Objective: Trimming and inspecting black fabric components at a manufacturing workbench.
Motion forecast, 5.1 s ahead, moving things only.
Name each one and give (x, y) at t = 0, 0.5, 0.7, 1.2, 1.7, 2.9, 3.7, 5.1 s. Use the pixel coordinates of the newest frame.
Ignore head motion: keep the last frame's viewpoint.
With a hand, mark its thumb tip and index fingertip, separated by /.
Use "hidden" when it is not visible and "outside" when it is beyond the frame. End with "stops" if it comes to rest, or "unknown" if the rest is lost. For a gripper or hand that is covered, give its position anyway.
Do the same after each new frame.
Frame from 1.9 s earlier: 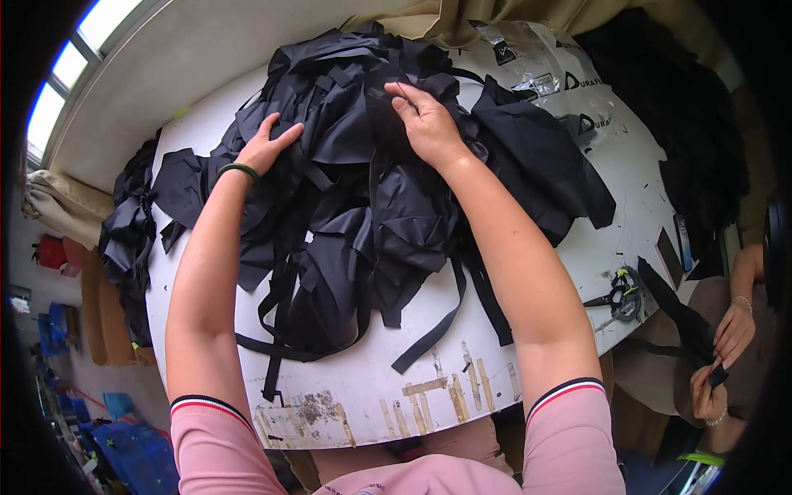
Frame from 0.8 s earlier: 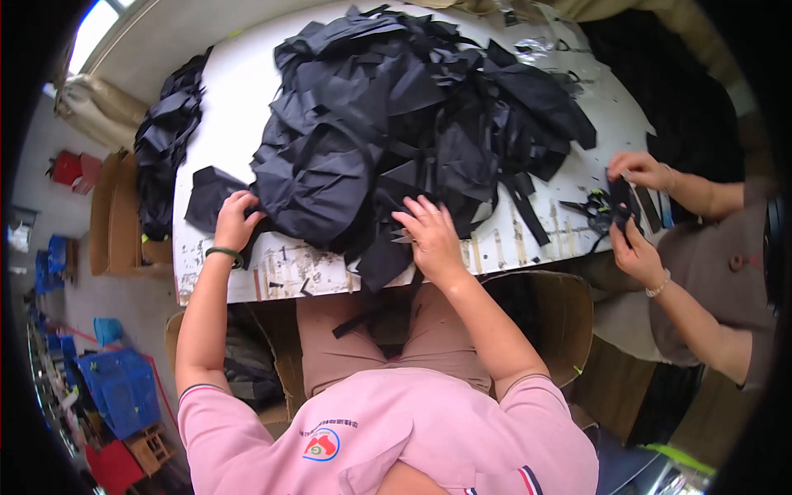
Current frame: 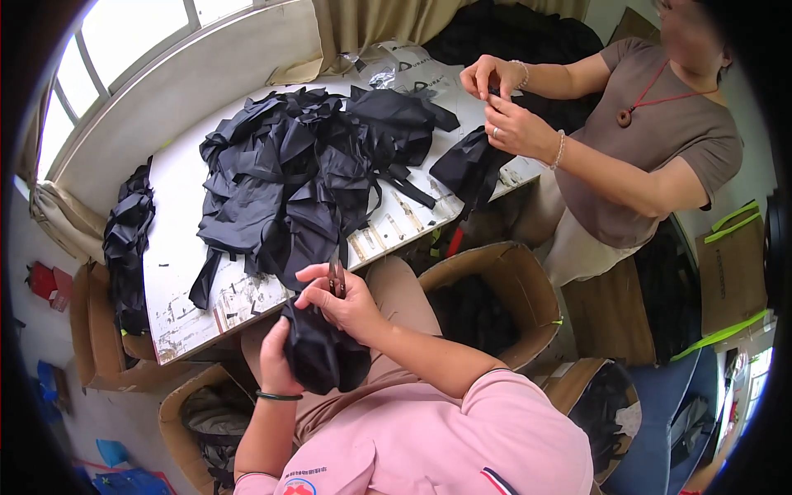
small metal thread snips: (337, 277) (345, 335) (363, 289) (328, 208) (338, 256) (347, 290) (329, 287) (317, 300)
black fabric piece with strap: (324, 349) (316, 367) (333, 344) (306, 335) (299, 308) (303, 312) (336, 334) (317, 341)
left hand: (277, 318)/(299, 309) (270, 350)/(290, 338) (305, 357)/(301, 335) (271, 306)/(284, 286) (254, 300)/(280, 281) (306, 318)/(296, 307) (318, 310)/(318, 289) (312, 341)/(304, 339)
right hand: (315, 288)/(305, 272) (332, 359)/(330, 345) (341, 314)/(343, 307) (304, 229)/(301, 237) (318, 276)/(343, 280) (315, 304)/(312, 273) (309, 313)/(310, 302) (312, 319)/(311, 317)

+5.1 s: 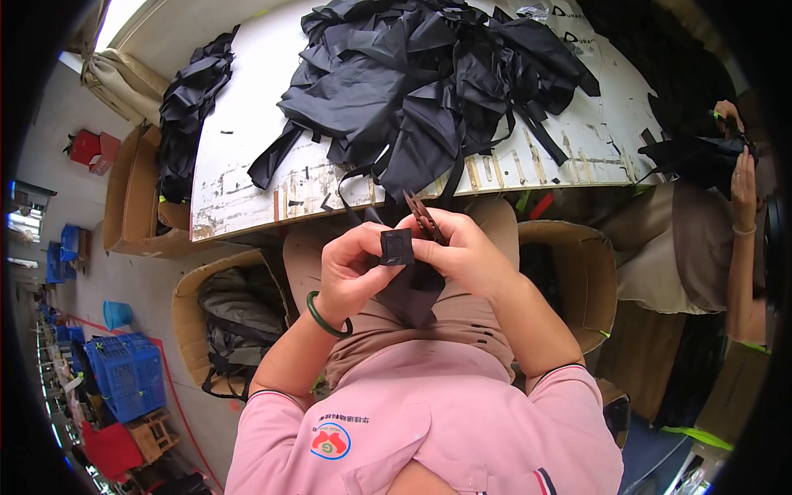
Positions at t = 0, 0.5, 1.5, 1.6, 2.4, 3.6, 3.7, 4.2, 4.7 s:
small metal thread snips: (423, 219) (412, 261) (421, 266) (422, 266) (422, 270) (437, 285) (438, 286) (445, 292) (441, 304)
black fabric piece with strap: (406, 270) (395, 236) (396, 242) (396, 242) (397, 242) (402, 278) (402, 278) (402, 295) (398, 314)
left hand: (398, 267)/(391, 262) (388, 249)/(376, 247) (399, 265)/(392, 263) (400, 265)/(392, 265) (401, 269)/(393, 267) (403, 298)/(401, 291) (403, 301)/(401, 292) (394, 313)/(390, 304) (389, 321)/(395, 310)
right hand: (410, 241)/(407, 237) (403, 284)/(417, 291) (401, 286)/(417, 275) (400, 286)/(417, 274) (400, 287)/(419, 275) (428, 307)/(450, 289) (427, 309)/(447, 289) (439, 316)/(457, 300) (439, 329)/(452, 309)

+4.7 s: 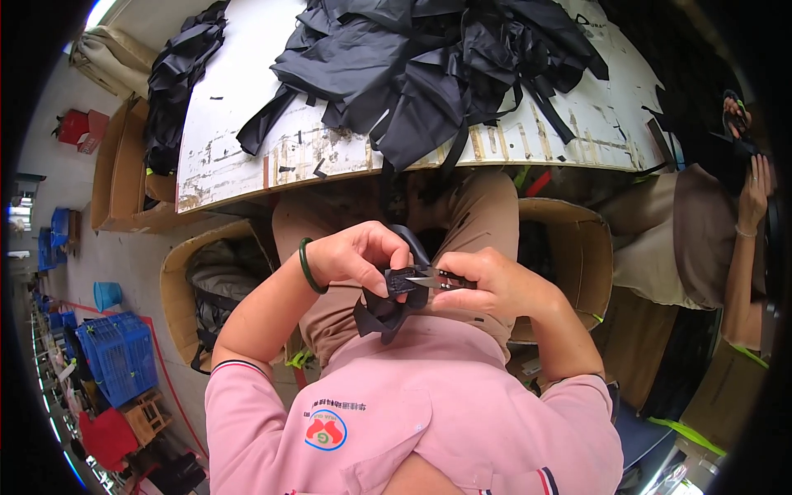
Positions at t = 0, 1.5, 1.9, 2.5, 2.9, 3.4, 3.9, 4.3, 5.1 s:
small metal thread snips: (441, 280) (441, 278) (440, 259) (442, 264) (468, 236) (626, 268) (566, 233) (435, 160) (434, 295)
black fabric piece with strap: (395, 290) (395, 309) (410, 253) (414, 253) (422, 248) (534, 255) hidden hidden hidden
black fabric piece with strap: (420, 120) (420, 120) (420, 120) (420, 120) (420, 120) (420, 120) (435, 103) (405, 207) (366, 229)
left hand: (385, 297)/(392, 285) (398, 306)/(405, 295) (414, 262)/(411, 251) (420, 269)/(415, 263) (422, 263)/(417, 257) (424, 135)/(409, 110) (388, 153)/(383, 149) (444, 312)/(440, 307) (286, 167)/(313, 166)
right hand: (438, 306)/(452, 286) (440, 306)/(450, 284) (431, 284)/(453, 263) (436, 285)/(455, 269) (444, 250)/(448, 220) (612, 265)/(616, 274) (553, 224)/(544, 222) (408, 179)/(397, 168) (443, 270)/(413, 265)

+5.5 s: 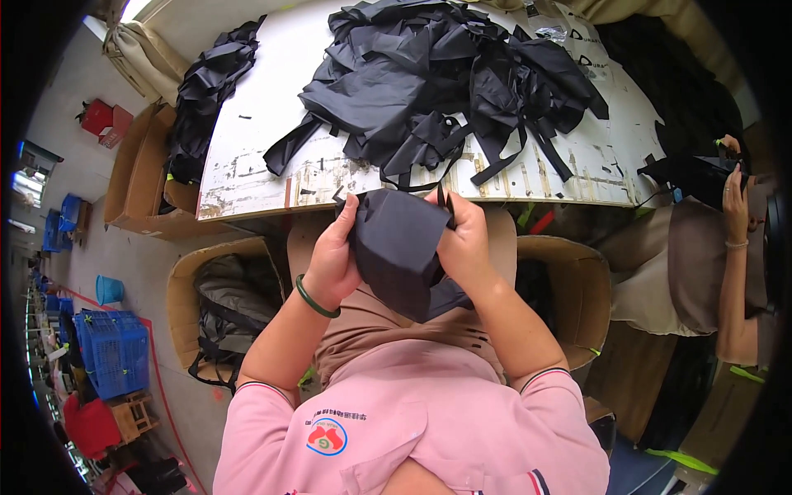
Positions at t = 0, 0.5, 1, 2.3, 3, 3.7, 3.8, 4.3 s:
small metal thread snips: (445, 207) (445, 234) (422, 172) (483, 232) (442, 218) (445, 216) (471, 210) (418, 255)
black fabric piece with strap: (400, 251) (398, 237) (371, 201) (427, 273) (413, 264) (413, 270) (410, 265) (388, 235)
left hand: (351, 196)/(384, 201) (379, 238)/(393, 233) (349, 215)/(324, 165) (424, 227)/(420, 206) (408, 258)/(406, 248) (408, 275)/(406, 267) (406, 265)/(405, 260) (389, 244)/(381, 242)
right hand: (418, 218)/(415, 215) (412, 252)/(426, 253) (373, 196)/(385, 184) (447, 244)/(454, 236) (418, 243)/(416, 235) (417, 235)/(423, 221) (433, 227)/(453, 219) (411, 274)/(419, 282)

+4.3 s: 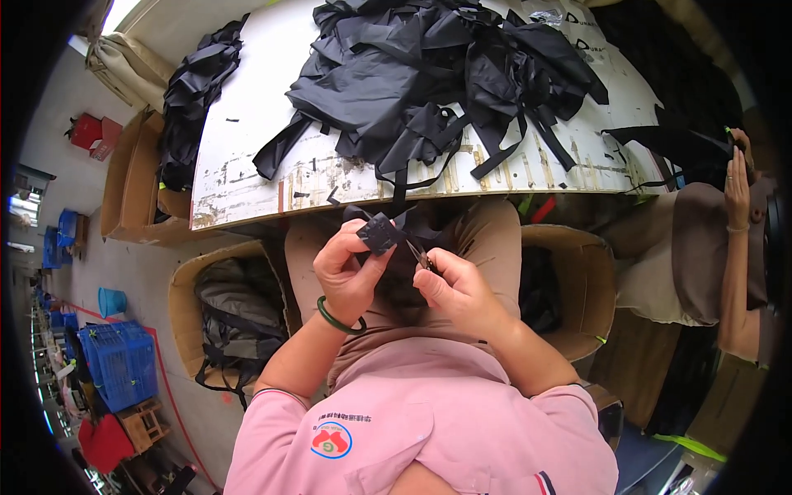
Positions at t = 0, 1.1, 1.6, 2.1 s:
small metal thread snips: (422, 259) (429, 264) (440, 268) (440, 280)
black fabric piece with strap: (390, 239) (406, 252) (412, 275) (416, 288)
left hand: (391, 248)/(382, 247) (403, 265)/(399, 266) (405, 281)/(399, 275) (409, 297)/(405, 290)
right hand: (415, 280)/(424, 285) (410, 277)/(428, 274) (432, 288)/(448, 290) (431, 301)/(455, 289)

